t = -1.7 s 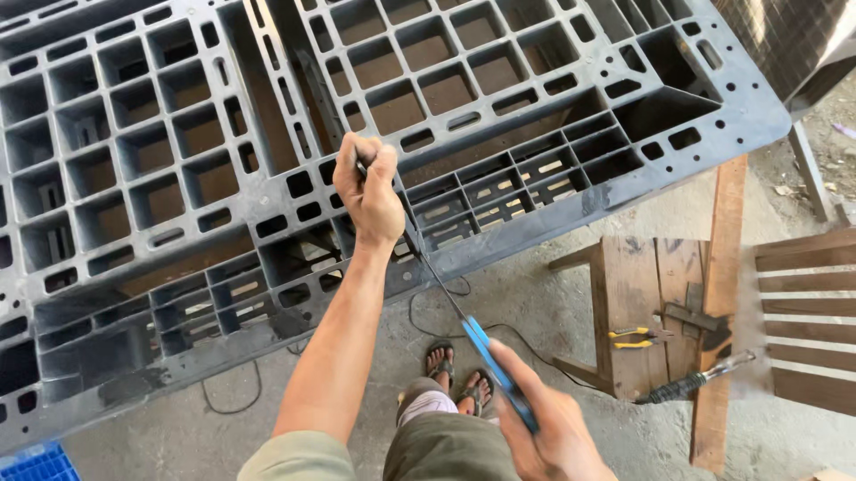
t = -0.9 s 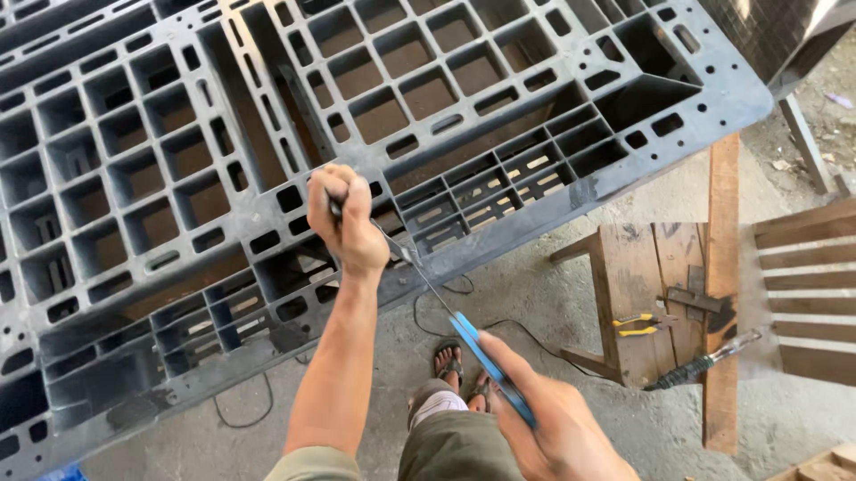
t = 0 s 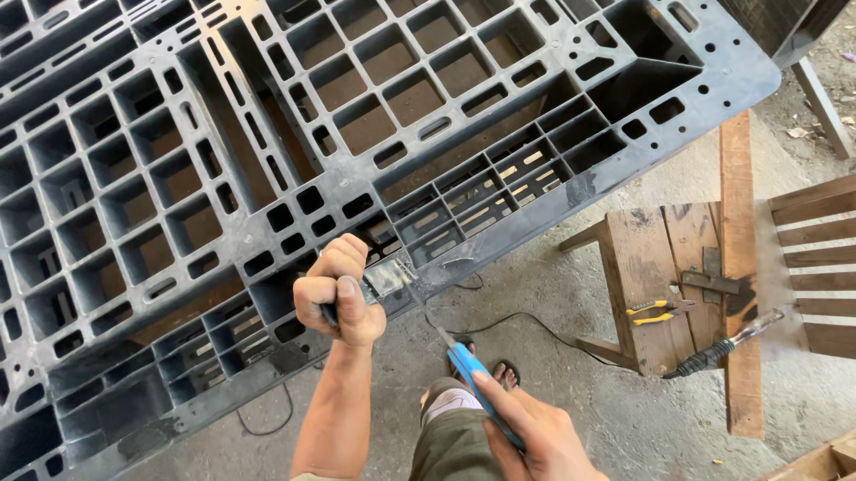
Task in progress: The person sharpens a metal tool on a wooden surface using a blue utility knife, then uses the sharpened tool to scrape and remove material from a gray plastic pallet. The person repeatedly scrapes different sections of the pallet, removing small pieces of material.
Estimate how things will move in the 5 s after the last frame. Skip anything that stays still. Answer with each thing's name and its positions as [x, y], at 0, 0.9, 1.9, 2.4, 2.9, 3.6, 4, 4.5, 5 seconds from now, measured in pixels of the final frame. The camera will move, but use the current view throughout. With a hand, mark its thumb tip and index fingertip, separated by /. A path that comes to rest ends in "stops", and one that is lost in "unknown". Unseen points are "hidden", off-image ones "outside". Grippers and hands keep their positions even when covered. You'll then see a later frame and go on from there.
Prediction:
blue-handled hand saw: [465, 363] [472, 348] [535, 347] [472, 287] [446, 305] [483, 341] [477, 339] [483, 355] [483, 364]
flat gray plastic piece: [374, 285] [348, 308] [401, 300] [396, 311] [412, 297] [403, 293] [402, 298] [390, 294] [392, 290]
left hand: [349, 281]/[336, 291] [359, 342]/[334, 327] [420, 343]/[408, 305] [393, 333]/[373, 284] [431, 333]/[432, 318] [388, 315]/[414, 316] [387, 316]/[408, 312] [402, 319]/[410, 314] [404, 321]/[411, 314]
right hand: [491, 421]/[484, 371] [502, 377]/[491, 332] [537, 393]/[561, 334] [442, 342]/[491, 292] [441, 360]/[467, 310] [512, 384]/[501, 337] [505, 384]/[497, 337] [525, 406]/[510, 355] [517, 404]/[491, 359]

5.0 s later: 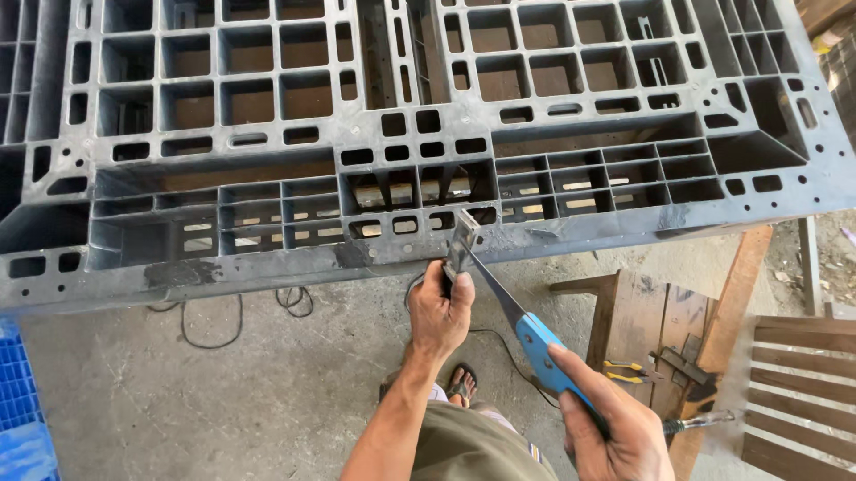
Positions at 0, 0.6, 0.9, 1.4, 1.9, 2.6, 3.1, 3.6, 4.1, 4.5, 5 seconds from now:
blue-handled hand saw: [536, 339] [542, 339] [536, 325] [511, 298] [500, 284] [497, 297] [506, 337] [491, 322] [490, 316] [466, 295] [504, 348]
flat gray plastic piece: [459, 250] [460, 252] [461, 254] [454, 254] [447, 248] [453, 252] [448, 253] [435, 249] [439, 249] [423, 247] [434, 243]
left hand: [465, 279]/[461, 280] [472, 276]/[459, 274] [476, 275]/[461, 274] [468, 278]/[458, 277] [460, 274]/[453, 277] [438, 277]/[455, 276] [429, 272]/[439, 262] [420, 269]/[432, 262] [418, 272]/[429, 260] [414, 266]/[429, 259] [414, 264]/[429, 260]
right hand: [557, 385]/[548, 337] [557, 375]/[552, 328] [555, 367]/[551, 319] [538, 351]/[534, 305] [525, 334]/[522, 291] [518, 343]/[520, 305] [522, 382]/[519, 337] [519, 380]/[508, 337] [511, 362]/[503, 320] [502, 359]/[497, 316] [511, 370]/[508, 325]

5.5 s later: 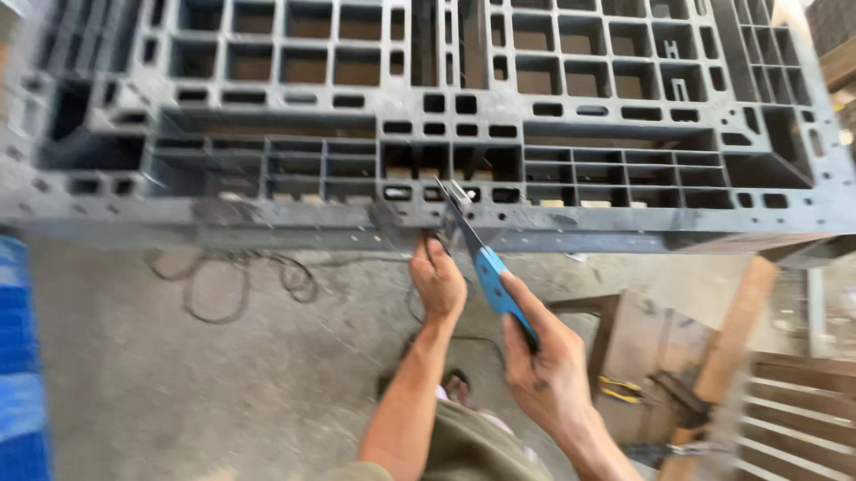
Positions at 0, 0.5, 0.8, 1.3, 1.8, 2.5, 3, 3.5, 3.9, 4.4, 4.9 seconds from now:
blue-handled hand saw: [494, 275] [511, 315] [520, 326] [489, 276] [513, 313] [502, 286] [502, 302] [487, 267] [493, 273] [501, 292] [504, 299]
right hand: [522, 340]/[525, 297] [522, 346]/[522, 301] [529, 345]/[527, 297] [510, 329]/[511, 285] [522, 342]/[523, 297] [512, 328]/[514, 284] [519, 347]/[518, 302] [512, 330]/[513, 287] [514, 331]/[514, 285] [509, 332]/[510, 286] [518, 344]/[517, 295]

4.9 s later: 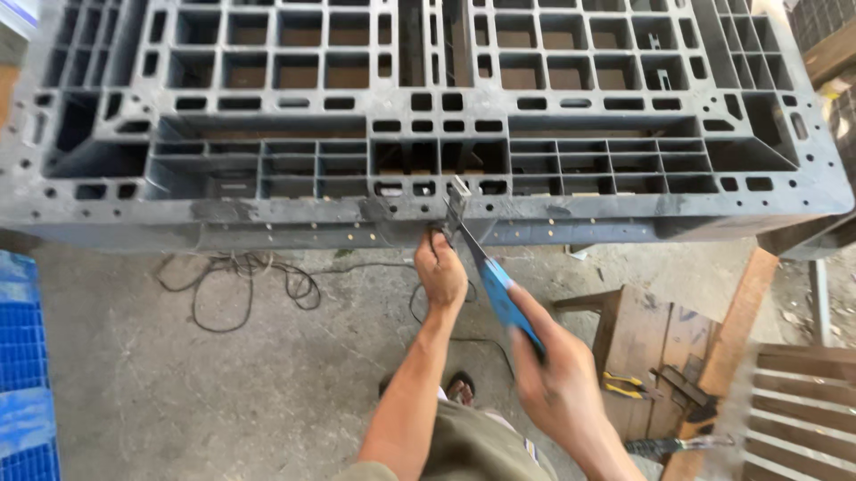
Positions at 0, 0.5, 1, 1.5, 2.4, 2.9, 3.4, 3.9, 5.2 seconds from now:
blue-handled hand saw: [499, 287] [481, 265] [508, 321] [471, 273] [488, 283] [489, 289] [485, 278] [491, 298] [483, 277]
right hand: [514, 330]/[511, 283] [503, 321]/[503, 278] [517, 346]/[510, 298] [493, 323]/[490, 276] [501, 325]/[498, 281] [512, 335]/[508, 292] [503, 326]/[501, 283] [511, 337]/[507, 292] [503, 325]/[502, 283]

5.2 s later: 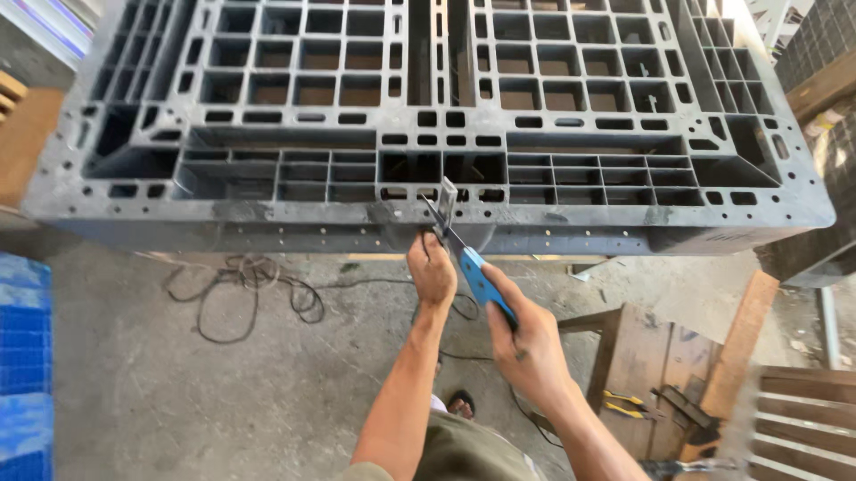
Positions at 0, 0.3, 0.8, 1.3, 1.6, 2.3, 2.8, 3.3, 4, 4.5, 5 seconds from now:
blue-handled hand saw: [476, 273] [466, 272] [492, 309] [635, 310] [610, 316] [481, 174] [488, 196] stops
flat gray plastic piece: [443, 214] [437, 217] [440, 213] [430, 228] [358, 353] [231, 214] [246, 216] [264, 217] [259, 220] [255, 220] [265, 224]
left hand: [427, 233]/[442, 241] [425, 235]/[442, 242] [426, 234]/[439, 244] [406, 255]/[417, 258] [376, 349]/[366, 335] [215, 242]/[207, 200] [228, 231]/[228, 209] [219, 227]/[218, 212] [212, 231]/[212, 217] stops
right hand: [494, 317]/[493, 277] [486, 313]/[485, 272] [503, 333]/[500, 294] [618, 360]/[654, 324] [584, 336]/[593, 301] [485, 206]/[492, 174] [292, 223]/[280, 195] [313, 229]/[307, 211] [312, 232]/[308, 209] [322, 227]/[310, 193] [316, 238]/[314, 204]

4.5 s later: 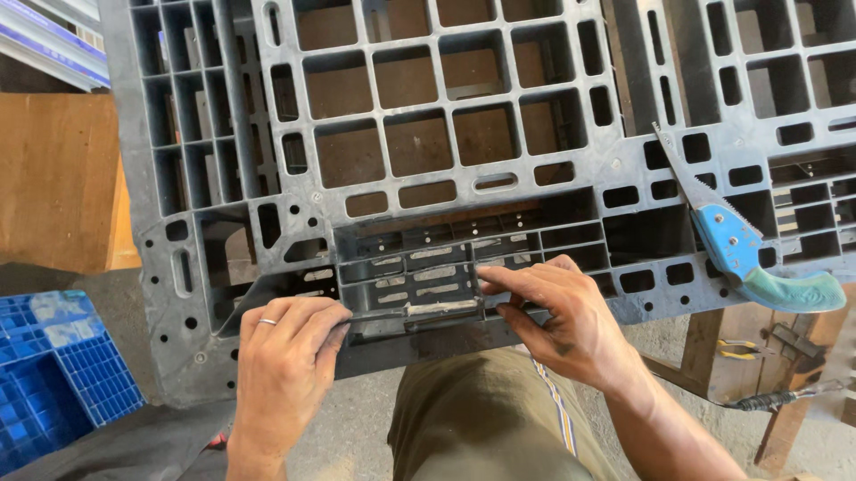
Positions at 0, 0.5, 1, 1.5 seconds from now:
blue-handled hand saw: [728, 237] [728, 237] [728, 237] [709, 190]
flat gray plastic piece: [412, 313] [427, 316] [535, 334] [678, 353]
left hand: [342, 330]/[342, 314] [349, 330]/[348, 319] [549, 380]/[466, 275] [666, 341]/[629, 271]
right hand: [505, 309]/[485, 268] [502, 327]/[496, 286] [573, 352]/[601, 360] [683, 260]/[721, 200]

